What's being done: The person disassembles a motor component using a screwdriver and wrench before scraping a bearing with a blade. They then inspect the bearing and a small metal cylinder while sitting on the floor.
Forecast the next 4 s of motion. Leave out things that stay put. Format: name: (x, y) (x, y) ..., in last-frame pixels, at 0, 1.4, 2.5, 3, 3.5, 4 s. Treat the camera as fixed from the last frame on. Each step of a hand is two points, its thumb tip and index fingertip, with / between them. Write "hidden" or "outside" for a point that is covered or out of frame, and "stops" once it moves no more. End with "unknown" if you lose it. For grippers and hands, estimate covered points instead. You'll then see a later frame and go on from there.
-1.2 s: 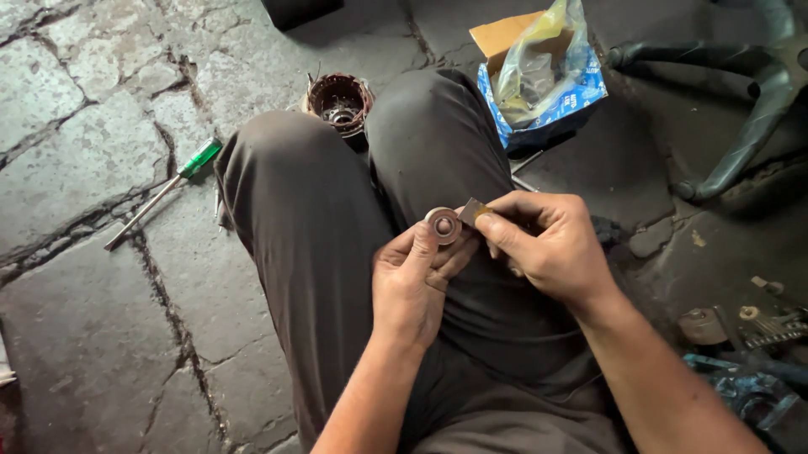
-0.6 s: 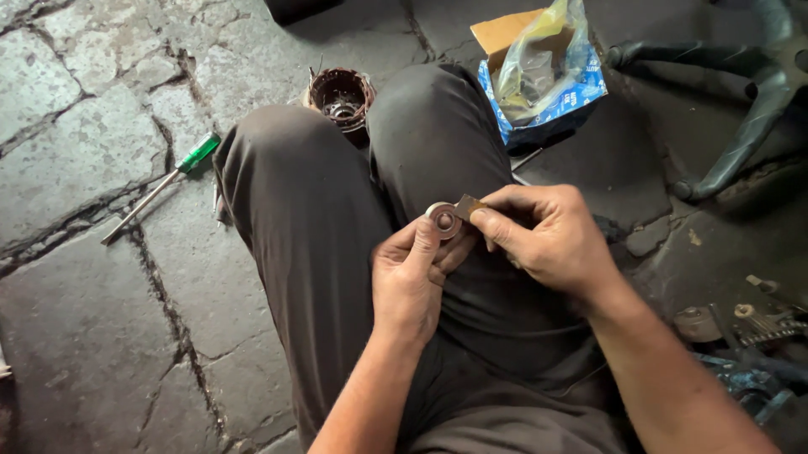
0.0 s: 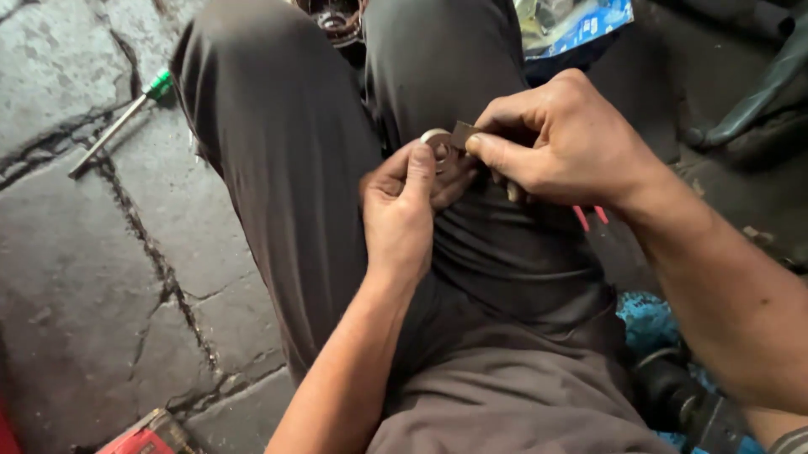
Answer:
small round metal bearing: (436, 146) (453, 149) (505, 191) (511, 188) (516, 190) (520, 197)
flat metal blade with yellow patch: (463, 135) (515, 138) (550, 173) (549, 172) (560, 174) (646, 170)
left hand: (423, 145)/(450, 139) (429, 142)/(466, 138) (528, 207)/(470, 162) (530, 215)/(494, 148) (535, 217)/(511, 161) (539, 225)/(518, 173)
right hand: (477, 145)/(475, 149) (512, 148)/(519, 142) (539, 189)/(524, 168) (540, 191)/(526, 176) (547, 190)/(534, 179) (654, 183)/(612, 200)

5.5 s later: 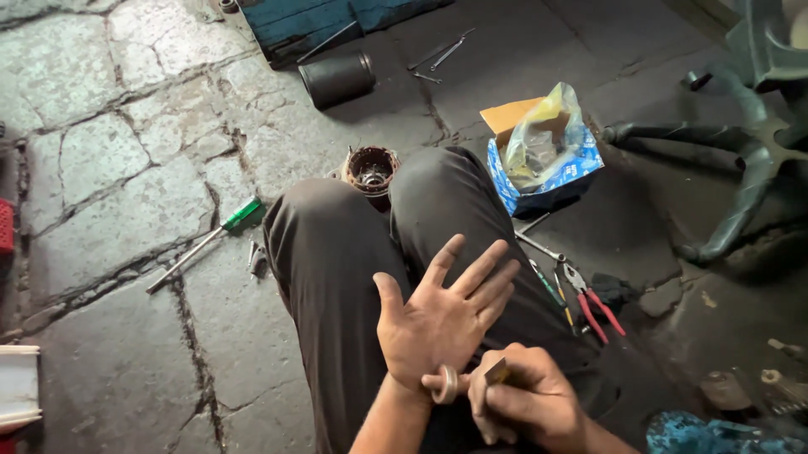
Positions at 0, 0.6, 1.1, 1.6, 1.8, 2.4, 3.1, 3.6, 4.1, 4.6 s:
small round metal bearing: (446, 385) (488, 314) (500, 302) (495, 310) (488, 315) (477, 404) (498, 338) (475, 346) (486, 348) (477, 307)
flat metal blade with yellow patch: (496, 372) (556, 303) (564, 273) (564, 305) (536, 299) (533, 303) (531, 304) (522, 301) (522, 301) hidden
small dark rag: hidden hidden hidden hidden hidden (552, 321) (552, 321) (542, 320) (548, 316) (578, 247)
left hand: (373, 271)/(465, 236) (376, 272)/(469, 239) (376, 270)/(469, 238) (459, 285)/(507, 270) (483, 328)/(488, 309) (453, 390)/(462, 382) (497, 330)/(507, 320) (472, 341)/(480, 328) (476, 345)/(482, 332) (464, 317)/(475, 299)
right hand: (505, 371)/(492, 385) (560, 301)/(539, 323) (571, 281)/(553, 306) (549, 315)/(529, 331) (525, 314)/(508, 329) (624, 386)/(606, 399) (537, 315)/(538, 318) (528, 321)/(551, 316) (536, 320)/(553, 313) (585, 258)/(593, 243)

